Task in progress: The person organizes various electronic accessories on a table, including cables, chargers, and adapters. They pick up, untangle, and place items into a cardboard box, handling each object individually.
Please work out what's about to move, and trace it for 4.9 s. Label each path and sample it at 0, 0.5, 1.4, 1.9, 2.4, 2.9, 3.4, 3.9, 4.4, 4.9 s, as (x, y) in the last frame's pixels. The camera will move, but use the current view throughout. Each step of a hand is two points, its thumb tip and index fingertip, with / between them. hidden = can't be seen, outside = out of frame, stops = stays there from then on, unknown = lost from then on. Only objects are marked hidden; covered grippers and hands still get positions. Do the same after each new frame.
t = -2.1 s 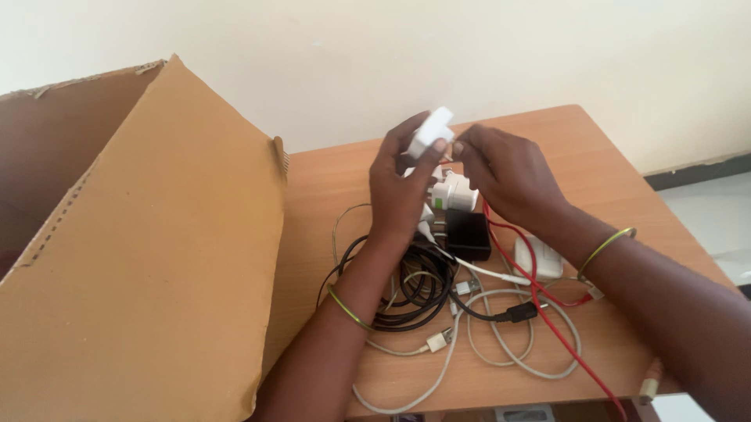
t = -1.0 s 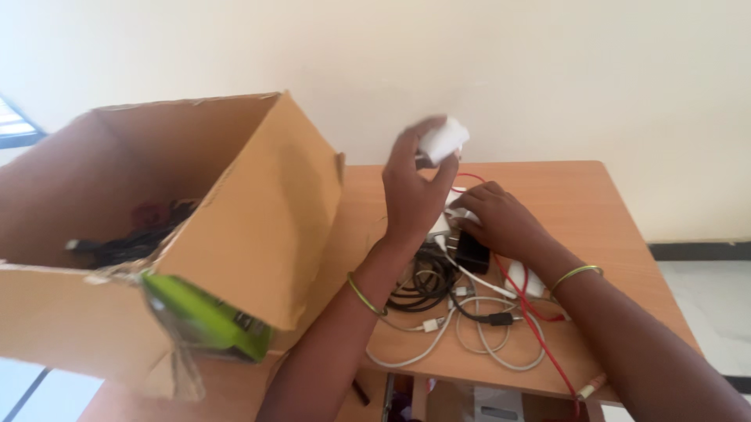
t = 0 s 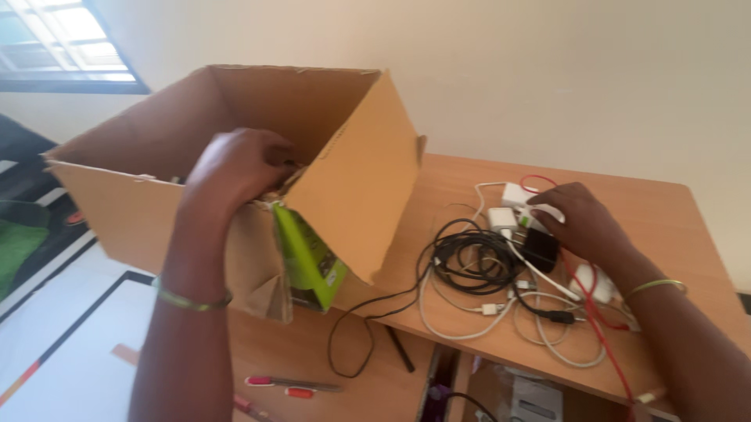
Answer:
red USB cable: (582, 279) (582, 279) (582, 279) (587, 279) (574, 214) (558, 203) (532, 198) (525, 203) (538, 210) (599, 218)
left hand: (284, 166)/(289, 152) (539, 245)/(537, 220) (558, 215)/(560, 202) (580, 264)/(585, 261) (577, 181)/(578, 180) (547, 167)/(533, 162) (533, 158)/(517, 166) (549, 156)/(548, 171) (586, 188)/(588, 191) (585, 220)/(587, 209)
right hand: (539, 214)/(536, 204) (566, 202)/(560, 197) (587, 199)/(586, 205) (590, 200)/(589, 205) (592, 193)/(587, 204) (608, 182)/(584, 208) (617, 262)/(584, 261) (572, 199)/(563, 219) (637, 149)/(609, 183) (624, 157)/(609, 172)

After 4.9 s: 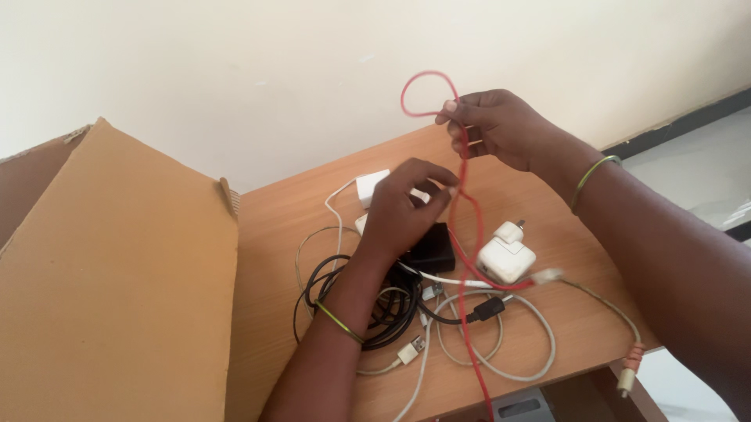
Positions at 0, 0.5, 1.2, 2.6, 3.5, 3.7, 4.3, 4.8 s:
red USB cable: (462, 176) (472, 183) (455, 164) (499, 167) (486, 173) (466, 143) (408, 114) (412, 117)
left hand: (449, 192)/(444, 179) (404, 157)/(396, 142) (386, 147)/(380, 145) (465, 207)/(465, 161) (451, 176)/(443, 171) (421, 159)/(415, 159) (368, 158)/(361, 159) (390, 163)/(382, 160)
right hand: (446, 106)/(443, 127) (427, 129)/(426, 153) (420, 129)/(436, 159) (423, 114)/(450, 151) (425, 122)/(435, 158) (443, 100)/(449, 150) (496, 100)/(494, 124) (497, 66)/(496, 78)

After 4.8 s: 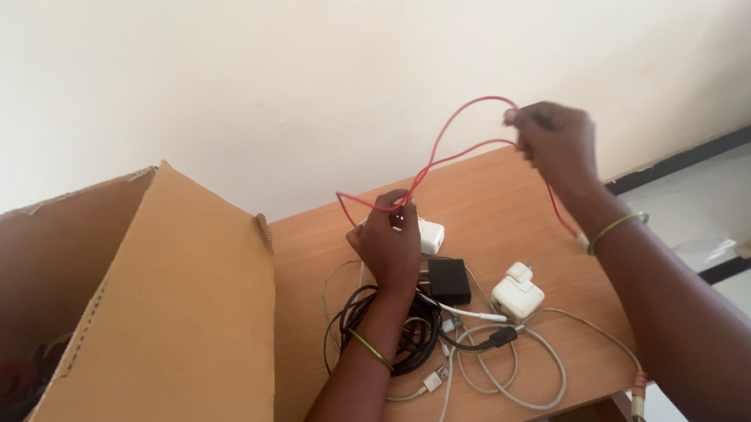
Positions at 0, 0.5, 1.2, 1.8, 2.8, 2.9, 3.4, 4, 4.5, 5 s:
red USB cable: (432, 162) (426, 152) (471, 181) (471, 159) (447, 167) (444, 172) (461, 181) (433, 176) (415, 173) (448, 173)
left hand: (411, 204)/(404, 200) (406, 198)/(401, 191) (446, 219)/(460, 204) (428, 229)/(447, 222) (406, 199)/(407, 189) (399, 198)/(400, 188) (371, 200)/(369, 192) (406, 199)/(401, 189) (404, 198)/(405, 196) (426, 216)/(418, 193)
right hand: (511, 123)/(509, 132) (470, 160)/(456, 157) (513, 121)/(489, 113) (536, 121)/(550, 80) (490, 158)/(477, 138) (501, 143)/(496, 120) (555, 136)/(550, 131) (470, 178)/(460, 180) (461, 175)/(452, 179) (498, 137)/(480, 112)

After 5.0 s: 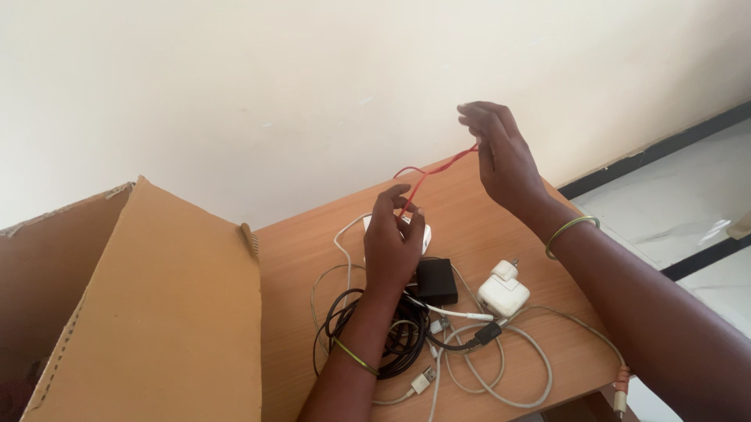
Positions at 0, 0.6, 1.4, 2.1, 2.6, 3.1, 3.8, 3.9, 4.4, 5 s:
red USB cable: (434, 170) (431, 185) (420, 166) (410, 186) (437, 149) (498, 144) (508, 170) (500, 177) (520, 174) (530, 159)
left hand: (415, 214)/(406, 191) (400, 199)/(402, 201) (379, 197)/(394, 204) (354, 194)/(381, 182) (395, 194)/(423, 188) (379, 189)/(405, 181) (359, 188)/(385, 195) (369, 188)/(395, 195) (383, 187)/(408, 193) (378, 187)/(393, 158)
right hand: (482, 132)/(462, 108) (490, 128)/(499, 114) (494, 132)/(483, 118) (488, 223)/(457, 212) (490, 146)/(477, 140) (579, 71)/(581, 80) (544, 126)/(559, 132) (522, 136)/(533, 137) (435, 179)/(432, 174) (459, 168)/(462, 168)

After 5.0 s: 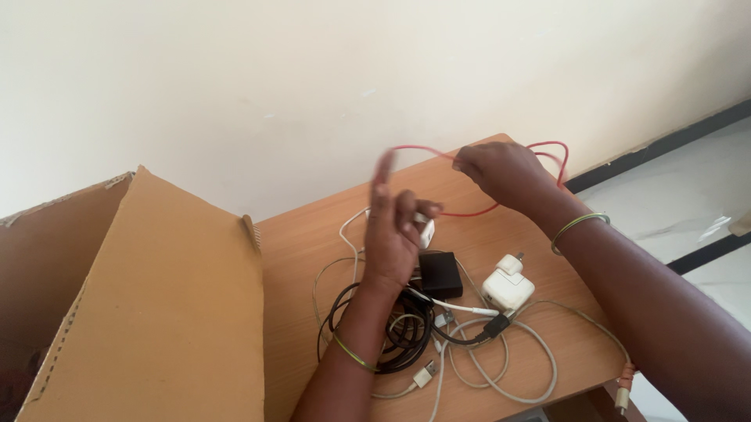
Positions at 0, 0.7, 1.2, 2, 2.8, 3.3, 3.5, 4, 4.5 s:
red USB cable: (534, 158) (450, 222) (427, 201) (460, 127) (424, 206) (438, 195) (459, 200) (445, 184) (416, 156)
left hand: (379, 184)/(395, 154) (381, 185)/(361, 150) (422, 199)/(415, 192) (405, 187)/(399, 202) (407, 192)/(403, 210) (435, 205)/(426, 205) (447, 217)/(448, 207) (434, 207)/(428, 203) (398, 194)/(390, 194)
right hand: (460, 166)/(463, 166) (444, 205)/(433, 205) (433, 187)/(435, 186) (556, 76)/(541, 89) (480, 140)/(482, 139) (466, 131)/(448, 146) (470, 124)/(446, 151) (500, 107)/(461, 103) (470, 153)/(447, 135)

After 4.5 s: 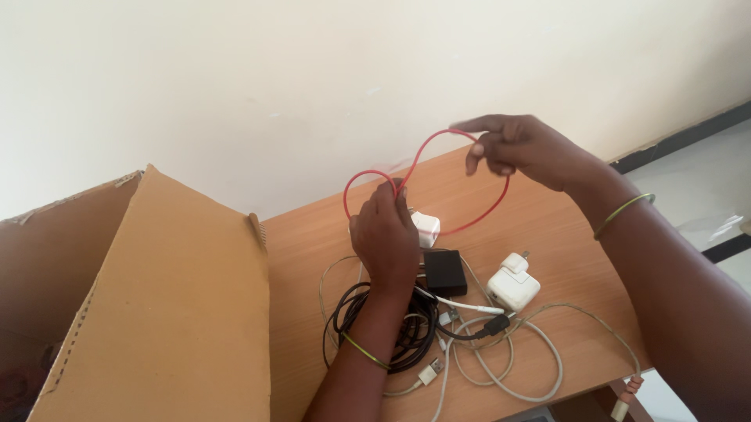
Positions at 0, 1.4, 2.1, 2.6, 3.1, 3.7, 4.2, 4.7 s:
red USB cable: (422, 152) (423, 192) (436, 179) (430, 174) (432, 184) (441, 176) (444, 174) (436, 176)
left hand: (404, 191)/(396, 191) (372, 179)/(400, 159) (385, 181)/(406, 198) (391, 181)/(418, 202) (411, 183)/(425, 183) (406, 183)/(422, 186) (426, 191)/(426, 187) (407, 185)/(419, 180)
right hand: (477, 149)/(453, 130) (444, 210)/(436, 194) (444, 197)/(414, 181) (433, 168)/(428, 188) (438, 155)/(449, 175) (443, 156)/(451, 159) stops

